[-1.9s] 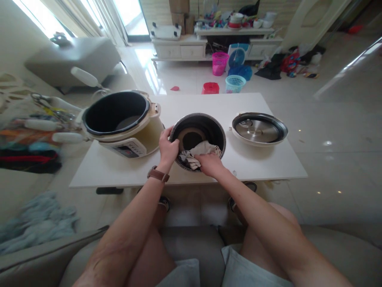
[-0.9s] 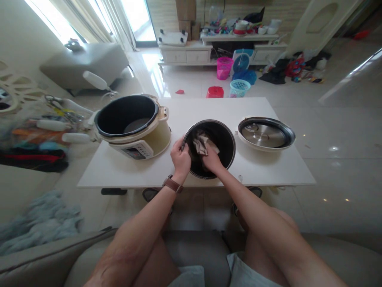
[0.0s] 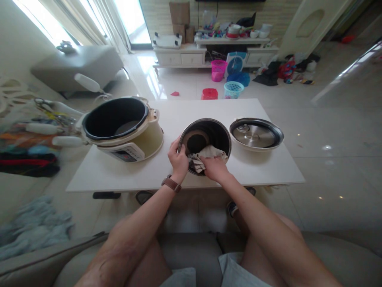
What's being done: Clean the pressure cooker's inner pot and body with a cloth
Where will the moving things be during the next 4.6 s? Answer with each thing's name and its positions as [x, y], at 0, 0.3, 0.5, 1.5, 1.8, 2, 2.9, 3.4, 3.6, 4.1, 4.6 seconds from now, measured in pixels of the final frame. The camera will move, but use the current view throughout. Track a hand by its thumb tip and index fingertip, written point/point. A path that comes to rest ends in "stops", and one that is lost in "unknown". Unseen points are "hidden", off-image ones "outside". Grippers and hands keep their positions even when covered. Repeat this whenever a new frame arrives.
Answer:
black metal inner pot: [205, 146] [203, 146] [197, 147] [197, 156] [197, 156] [197, 156] [195, 153] [196, 148] [197, 149] [195, 152] [194, 155]
beige patterned cloth: [205, 157] [200, 148] [206, 147] [206, 143] [203, 151] [194, 148] [206, 163] [201, 158] [201, 158] [199, 145] [203, 164]
left hand: [183, 145]/[185, 136] [182, 145]/[183, 137] [178, 145]/[179, 138] [178, 143]/[175, 136] [195, 143]/[199, 145] [190, 139]/[192, 138] [200, 171]/[205, 169] [198, 167]/[205, 165] [199, 168]/[206, 167] [190, 152]/[196, 141] [198, 169]/[207, 167]
right hand: [206, 168]/[199, 160] [201, 149]/[200, 144] [208, 140]/[208, 138] [214, 133]/[208, 133] [210, 139]/[209, 137] [215, 136]/[218, 135] [219, 145]/[216, 141] [221, 143]/[219, 137] [222, 146]/[221, 135] [220, 148]/[214, 134] [218, 148]/[210, 134]

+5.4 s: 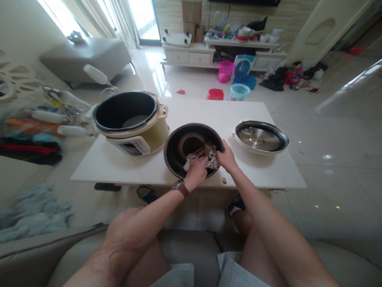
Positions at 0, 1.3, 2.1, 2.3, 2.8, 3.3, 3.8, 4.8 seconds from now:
black metal inner pot: [194, 151] [204, 151] [204, 150] [202, 150] [199, 150] [203, 151] [199, 150] [197, 149]
left hand: [202, 168]/[211, 161] [200, 164]/[208, 163] [198, 168]/[208, 169] [198, 159]/[207, 153] [198, 161]/[210, 153] [199, 168]/[211, 168] [200, 169]/[212, 164] [198, 168]/[207, 171]
right hand: [218, 151]/[213, 141] [226, 144]/[219, 133] [226, 143]/[220, 133] [223, 143]/[216, 131] [221, 144]/[213, 130] [223, 142]/[215, 130] [219, 147]/[216, 136] [220, 148]/[214, 139]

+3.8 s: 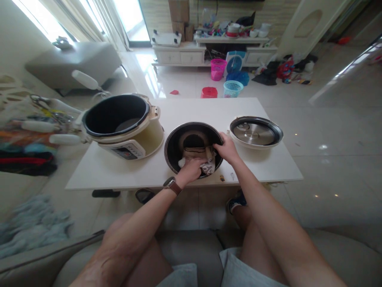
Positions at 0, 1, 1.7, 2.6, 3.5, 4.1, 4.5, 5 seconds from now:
beige patterned cloth: [199, 160] [201, 161] [195, 149] [199, 161] [198, 161] [198, 161] [198, 161] [199, 146]
left hand: [198, 168]/[209, 163] [195, 167]/[205, 170] [192, 156]/[202, 145] [197, 168]/[208, 162] [197, 169]/[208, 160] [198, 170]/[208, 160] [198, 170]/[208, 160] [188, 150]/[197, 141]

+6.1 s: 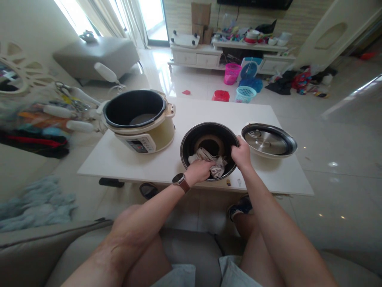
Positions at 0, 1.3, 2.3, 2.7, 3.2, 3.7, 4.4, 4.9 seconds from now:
beige patterned cloth: [209, 162] [210, 162] [208, 160] [204, 140] [206, 157] [211, 160] stops
left hand: [207, 169]/[215, 165] [209, 169]/[215, 166] [208, 167]/[215, 162] [195, 148]/[202, 140] [205, 167]/[216, 162] [208, 170]/[217, 166] [209, 168]/[217, 162] [210, 169]/[216, 162]

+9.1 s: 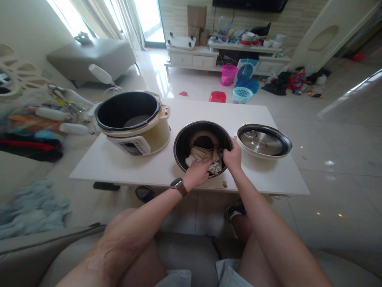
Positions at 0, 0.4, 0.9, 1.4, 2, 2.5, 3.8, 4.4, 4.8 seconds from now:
beige patterned cloth: [205, 160] [204, 161] [201, 159] [205, 163] [201, 161] [201, 150] [210, 157] [203, 162] [202, 161]
left hand: [206, 171]/[213, 164] [204, 171]/[211, 167] [201, 168]/[208, 161] [204, 172]/[212, 170] [200, 168]/[206, 163] [193, 156]/[201, 147] [210, 161]/[218, 154] [202, 172]/[208, 170] [202, 169]/[209, 165]
right hand: [225, 150]/[222, 138] [226, 151]/[222, 137] [225, 151]/[219, 137] [227, 151]/[221, 139] [223, 150]/[219, 138] [220, 153]/[215, 141] [224, 150]/[217, 134] [228, 147]/[221, 134] [224, 148]/[221, 137]

